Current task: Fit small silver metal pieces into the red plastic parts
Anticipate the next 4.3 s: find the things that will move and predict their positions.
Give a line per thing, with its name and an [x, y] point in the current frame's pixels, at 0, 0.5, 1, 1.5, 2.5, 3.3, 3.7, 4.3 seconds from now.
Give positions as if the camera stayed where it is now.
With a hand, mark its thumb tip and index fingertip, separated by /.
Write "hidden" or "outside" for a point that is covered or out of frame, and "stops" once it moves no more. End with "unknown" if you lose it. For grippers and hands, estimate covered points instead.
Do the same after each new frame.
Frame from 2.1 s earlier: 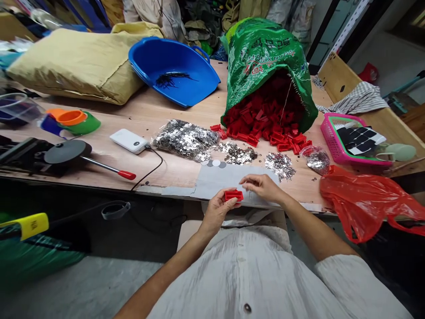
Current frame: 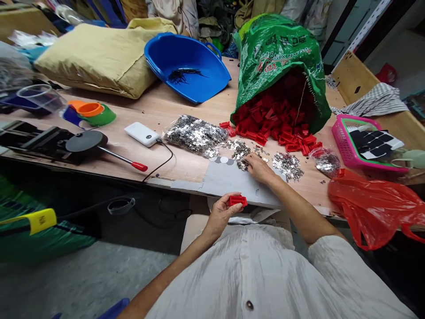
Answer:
red plastic part: [238, 200] [238, 199] [236, 190] [233, 189] [234, 190] [234, 190] [239, 192] [243, 195]
bunch of small silver metal pieces: [243, 164] [243, 167] [236, 172] stops
bunch of small silver metal pieces: hidden hidden hidden hidden [279, 161] [270, 174] stops
left hand: [242, 204]/[240, 194] [243, 202]/[241, 193] [240, 193]/[238, 184] [238, 192]/[236, 184] [238, 192]/[236, 184] [238, 194]/[236, 184] [243, 197]/[238, 185] [247, 200]/[244, 190]
right hand: [251, 166]/[241, 160] [255, 167]/[246, 160] [244, 173]/[238, 166] [299, 171]/[301, 164] [281, 166]/[280, 163] [275, 174]/[270, 172] [278, 176]/[273, 173] [275, 181]/[275, 182]

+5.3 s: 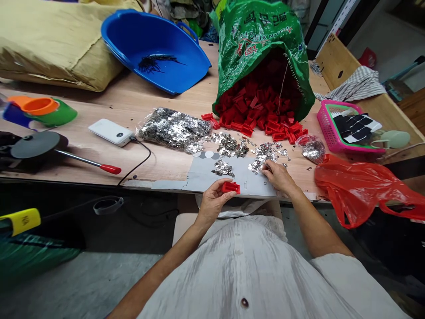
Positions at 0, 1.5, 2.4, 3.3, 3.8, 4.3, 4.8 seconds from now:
red plastic part: [231, 188] [225, 188] [229, 192] [238, 168] [242, 168] [225, 167] [212, 176]
small yellow-handled tool: hidden [252, 175] [245, 185] hidden hidden hidden hidden
left hand: [236, 192]/[232, 181] [229, 194]/[224, 182] [234, 198]/[232, 184] [242, 172]/[241, 156] [247, 174]/[246, 158] [230, 171]/[225, 159] [218, 180]/[207, 170]
right hand: [263, 171]/[263, 172] [242, 178]/[241, 178] [234, 189]/[239, 187] [248, 180]/[243, 175] [247, 179]/[245, 179] [260, 168]/[256, 166] [233, 177]/[234, 176]

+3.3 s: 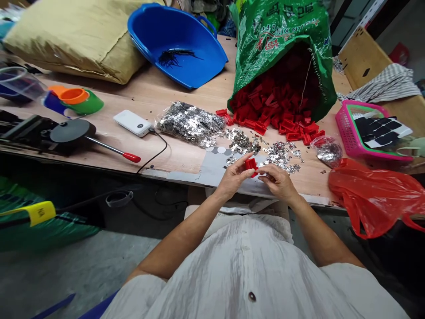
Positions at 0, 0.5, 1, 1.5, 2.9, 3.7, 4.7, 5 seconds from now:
red plastic part: [251, 166] [255, 165] [238, 164] [225, 171] [236, 186] [241, 191] [238, 191] [237, 188]
left hand: [255, 170]/[254, 154] [261, 172]/[260, 156] [243, 167]/[238, 155] [230, 176]/[220, 165] [242, 189]/[239, 177] [247, 195]/[245, 183] [241, 197]/[239, 185] [240, 193]/[237, 181]
right hand: [260, 178]/[255, 173] [259, 177]/[257, 177] [272, 167]/[268, 165] [243, 174]/[245, 173] [246, 183]/[240, 183] [246, 187]/[252, 185] [264, 170]/[261, 169] [263, 166]/[260, 168]

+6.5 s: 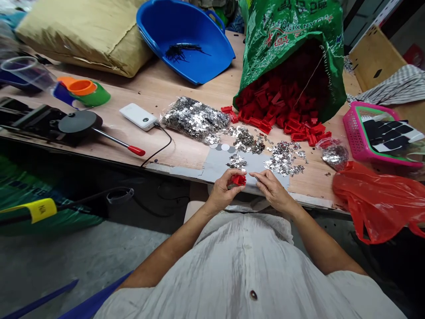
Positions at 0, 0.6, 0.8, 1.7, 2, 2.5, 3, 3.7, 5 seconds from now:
red plastic part: [238, 179] [238, 180] [239, 180] [238, 180] [238, 180] [238, 180] [238, 180] [241, 187] hidden
left hand: [245, 188]/[245, 175] [241, 186]/[247, 175] [242, 186]/[247, 178] [244, 187]/[246, 178] [243, 187]/[246, 178] [243, 186]/[246, 178] [244, 188]/[245, 178] [238, 180]/[239, 184] [244, 182]/[241, 169]
right hand: [258, 183]/[249, 175] [252, 186]/[246, 185] [251, 186]/[246, 186] [251, 186]/[246, 186] [251, 186]/[247, 185] [250, 185]/[246, 186] [257, 183]/[252, 180] [249, 190]/[242, 182] [252, 184]/[246, 183]

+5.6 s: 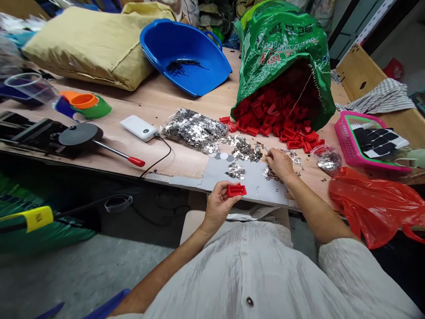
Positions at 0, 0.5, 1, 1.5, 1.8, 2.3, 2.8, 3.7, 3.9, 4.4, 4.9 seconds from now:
red plastic part: [236, 190] [233, 189] [233, 191] [237, 197] [237, 196] [241, 205] [244, 207] [236, 190] [238, 188] [239, 190] [236, 189]
small silver metal piece: hidden [257, 171] [250, 177] [242, 189] hidden hidden hidden hidden hidden hidden hidden
left hand: [242, 197]/[233, 186] [240, 196]/[231, 185] [241, 199]/[233, 185] [243, 202]/[241, 191] [243, 202]/[240, 191] [247, 212]/[247, 199] [247, 217]/[244, 202] [236, 191]/[235, 178] [237, 189]/[236, 176] [241, 193]/[240, 178] [242, 197]/[240, 185]
right hand: [267, 157]/[267, 157] [263, 171]/[261, 168] [254, 180]/[253, 178] [246, 194]/[242, 196] [251, 188]/[248, 189] [246, 205]/[252, 197] [252, 211]/[253, 202] [259, 173]/[257, 175] [249, 186]/[248, 187] [247, 198]/[246, 199] [253, 193]/[244, 188]

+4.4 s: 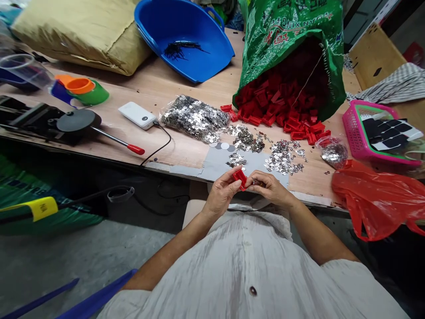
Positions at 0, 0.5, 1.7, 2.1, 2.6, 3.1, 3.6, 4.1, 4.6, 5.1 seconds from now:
red plastic part: hidden hidden hidden hidden hidden hidden [271, 128] [234, 185] [227, 184] [227, 183]
left hand: [241, 182]/[241, 167] [243, 186]/[241, 174] [242, 187]/[242, 178] [233, 180]/[231, 186] [234, 180]/[232, 188] unknown
right hand: [248, 188]/[247, 189] [253, 183]/[244, 178] [248, 184]/[243, 182] [245, 190]/[238, 179] [247, 185]/[238, 183] [282, 140]/[280, 135] [273, 136]/[268, 135] [251, 182]/[242, 179] [245, 163]/[245, 162] [260, 168]/[258, 168]

